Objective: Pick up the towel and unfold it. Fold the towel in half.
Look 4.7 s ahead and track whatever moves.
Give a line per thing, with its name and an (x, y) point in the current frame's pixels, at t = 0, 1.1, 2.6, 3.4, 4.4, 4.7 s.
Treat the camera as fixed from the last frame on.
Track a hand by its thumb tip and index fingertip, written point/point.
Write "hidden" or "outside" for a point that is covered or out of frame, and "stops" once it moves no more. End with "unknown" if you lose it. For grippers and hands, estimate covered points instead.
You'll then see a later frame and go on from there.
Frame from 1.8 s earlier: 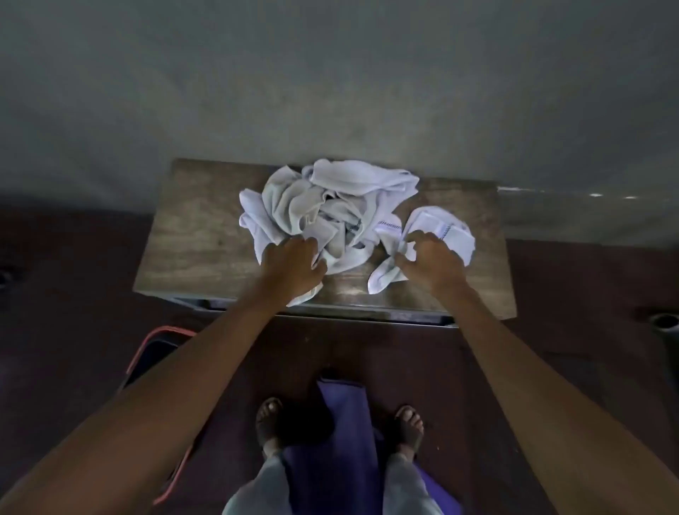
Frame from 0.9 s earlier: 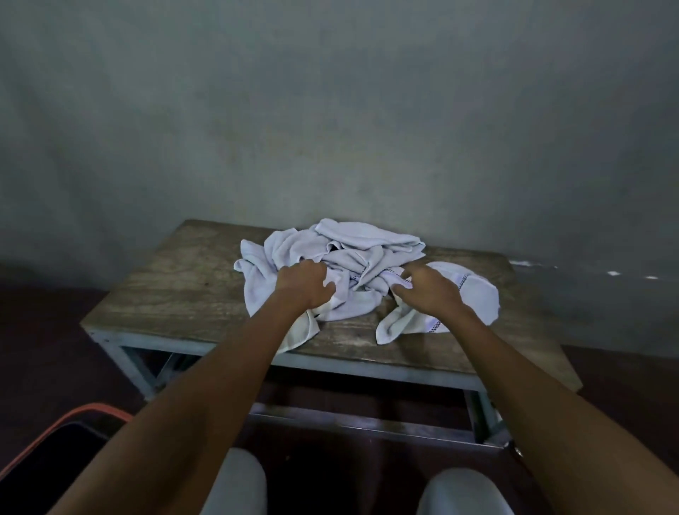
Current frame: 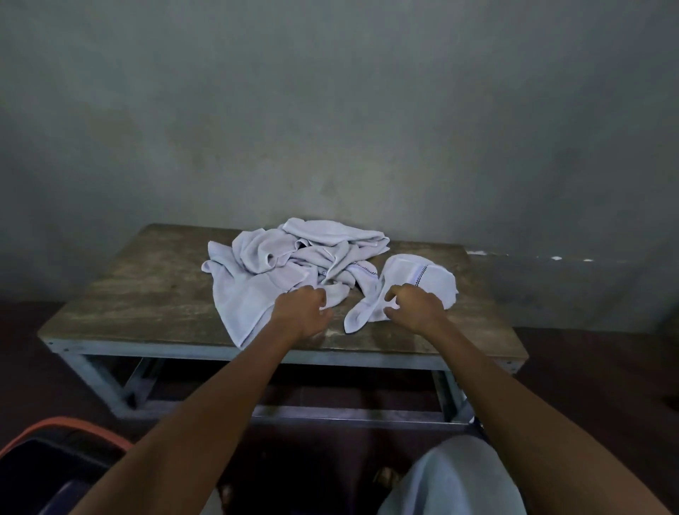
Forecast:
white towel with purple and checkered stripe: (405, 287) (389, 243) (344, 186) outside (329, 292) (331, 275)
left hand: (329, 305)/(321, 301) (342, 189)/(347, 186) (235, 12)/(239, 22) outside (270, 253)/(269, 256) (281, 217)/(281, 220)
right hand: (388, 306)/(388, 297) (406, 211)/(414, 203) (477, 27)/(470, 38) outside (401, 268)/(403, 272) (387, 227)/(387, 230)

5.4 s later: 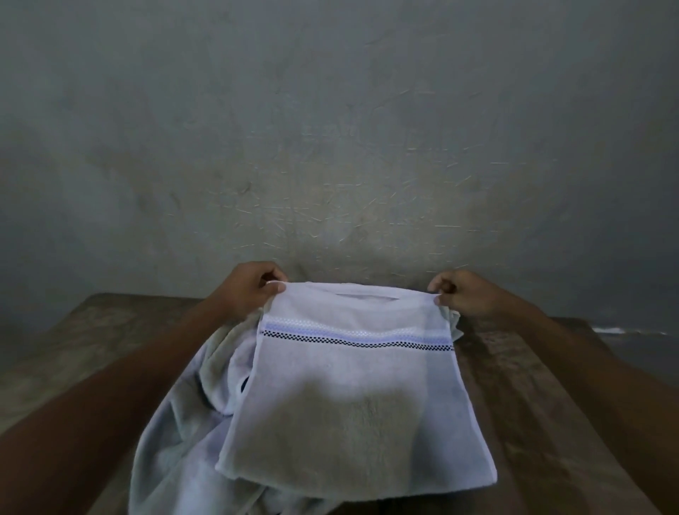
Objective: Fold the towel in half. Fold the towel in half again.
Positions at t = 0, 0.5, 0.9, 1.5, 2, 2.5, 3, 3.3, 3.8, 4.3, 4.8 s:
white towel with purple and checkered stripe: (359, 388) (380, 322) hidden hidden (536, 340) outside outside outside outside (627, 500) outside
left hand: (279, 285)/(283, 285) (161, 131)/(177, 137) unknown
right hand: (435, 299)/(431, 296) (624, 143)/(625, 154) unknown

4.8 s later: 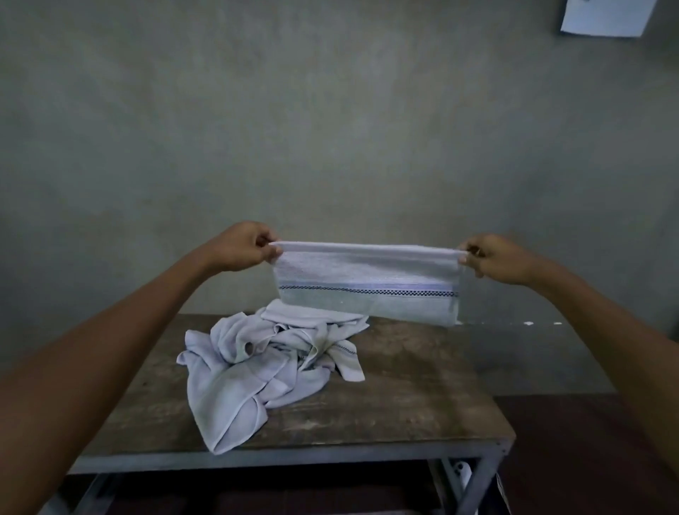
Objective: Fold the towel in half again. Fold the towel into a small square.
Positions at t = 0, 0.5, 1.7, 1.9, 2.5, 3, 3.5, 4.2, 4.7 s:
white towel with purple and checkered stripe: (368, 282) (380, 380) (397, 405) (398, 405) (400, 407) (402, 407) (396, 408) stops
left hand: (277, 250)/(276, 252) (310, 344)/(311, 344) (350, 428)/(347, 425) (344, 424)/(344, 425) (345, 440)/(342, 432) (374, 398)/(362, 377) (348, 413)/(326, 394) (340, 431)/(332, 438) (339, 427)/(333, 436)
right hand: (460, 262)/(463, 268) (459, 352)/(458, 354) (459, 437)/(453, 417) (468, 430)/(466, 421) (481, 447)/(475, 432) (391, 392)/(394, 381) (418, 390)/(434, 380) (338, 381)/(338, 381) (349, 360)/(352, 363)

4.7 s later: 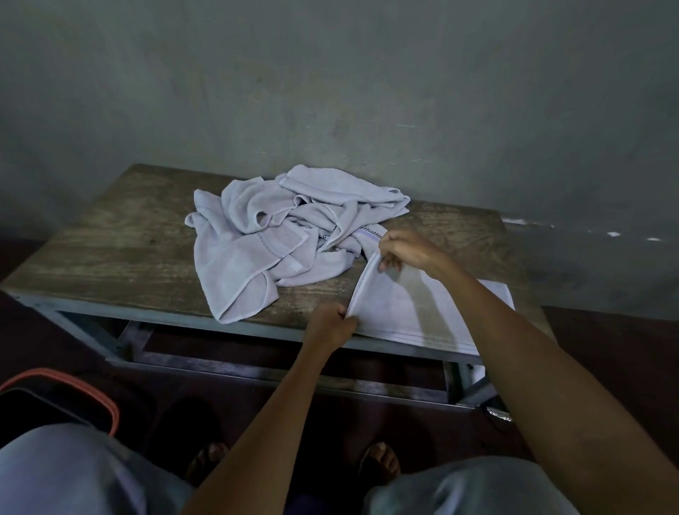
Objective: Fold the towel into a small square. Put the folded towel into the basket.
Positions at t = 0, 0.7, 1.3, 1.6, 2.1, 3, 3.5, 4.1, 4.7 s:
white towel with purple and checkered stripe: (426, 308) (465, 304) (474, 308) (475, 315) (443, 316) (443, 314) (445, 310) (440, 306) (447, 306)
left hand: (356, 318)/(348, 327) (455, 319)/(452, 306) (525, 341)/(520, 340) (461, 279)/(464, 265) (414, 306)/(397, 301) (427, 267)/(417, 271) (426, 259)/(416, 272) (403, 262)/(399, 278) (416, 320)/(411, 325)
right hand: (378, 249)/(382, 253) (473, 262)/(480, 254) (499, 281)/(507, 278) (498, 303)/(503, 311) (484, 284)/(479, 280) (489, 292)/(495, 296) (489, 281)/(495, 295) (454, 285)/(470, 267) (420, 289)/(427, 268)

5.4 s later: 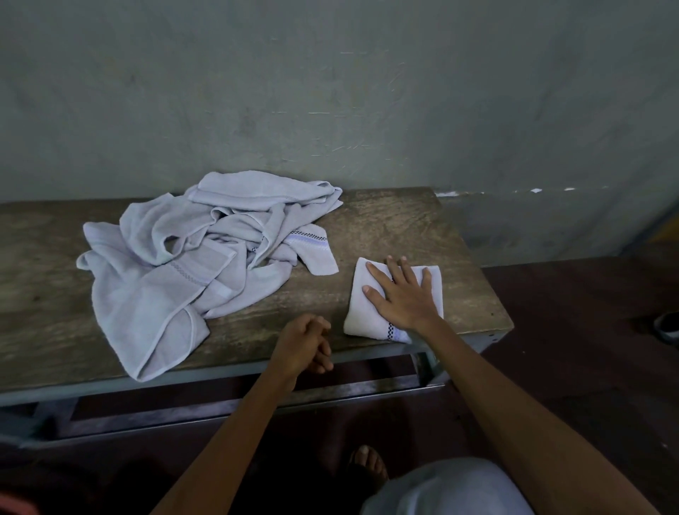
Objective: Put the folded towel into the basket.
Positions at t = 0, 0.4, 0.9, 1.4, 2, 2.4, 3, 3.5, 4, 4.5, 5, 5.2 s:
white towel with purple and checkered stripe: (394, 302) (394, 301) (393, 302) (386, 293) (367, 283) stops
left hand: (328, 321)/(335, 328) (368, 333)/(365, 333) (323, 311)/(328, 315) (388, 297)/(382, 288) (393, 275)/(390, 253) (397, 276)/(395, 252) (392, 270)/(394, 250) (393, 269)/(389, 249) stops
right hand: (368, 286)/(370, 261) (369, 285)/(371, 262) (382, 271)/(376, 258) (416, 282)/(409, 267) (406, 315)/(406, 300) (404, 314)/(409, 309) (395, 310)/(399, 312) (395, 305)/(397, 293) (398, 305)/(399, 294) (399, 308)/(405, 306) (397, 306)/(399, 305) (396, 305)/(399, 311)

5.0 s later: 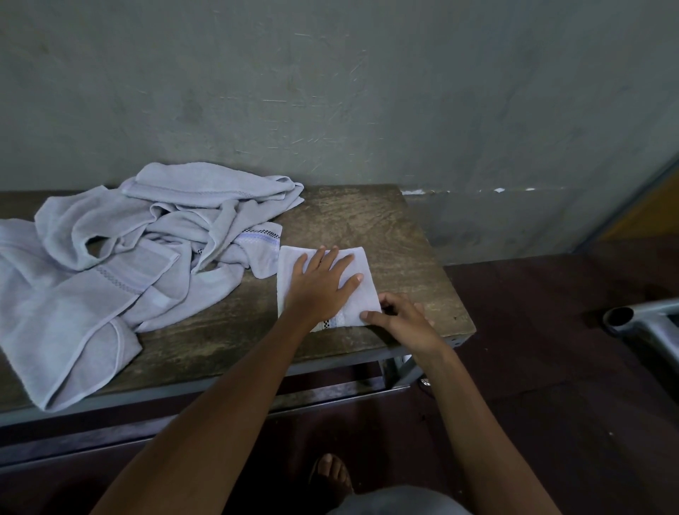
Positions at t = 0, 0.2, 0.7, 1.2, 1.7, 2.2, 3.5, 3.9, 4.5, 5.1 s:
white towel with purple and checkered stripe: (328, 288) (328, 288) (327, 288) (327, 288) (328, 288) (328, 288) (326, 293) (284, 284) outside outside
left hand: (355, 274)/(349, 251) (355, 275)/(349, 252) (357, 277)/(349, 252) (356, 275)/(349, 252) (357, 276)/(348, 251) (357, 276)/(349, 252) (295, 283)/(279, 286) (239, 271)/(230, 272) outside outside
right hand: (356, 313)/(360, 311) (355, 312)/(359, 317) (353, 298)/(361, 321) (360, 319)/(362, 323) (358, 303)/(359, 315) (359, 320)/(377, 335) (350, 285)/(354, 290) (314, 261)/(320, 266) outside outside

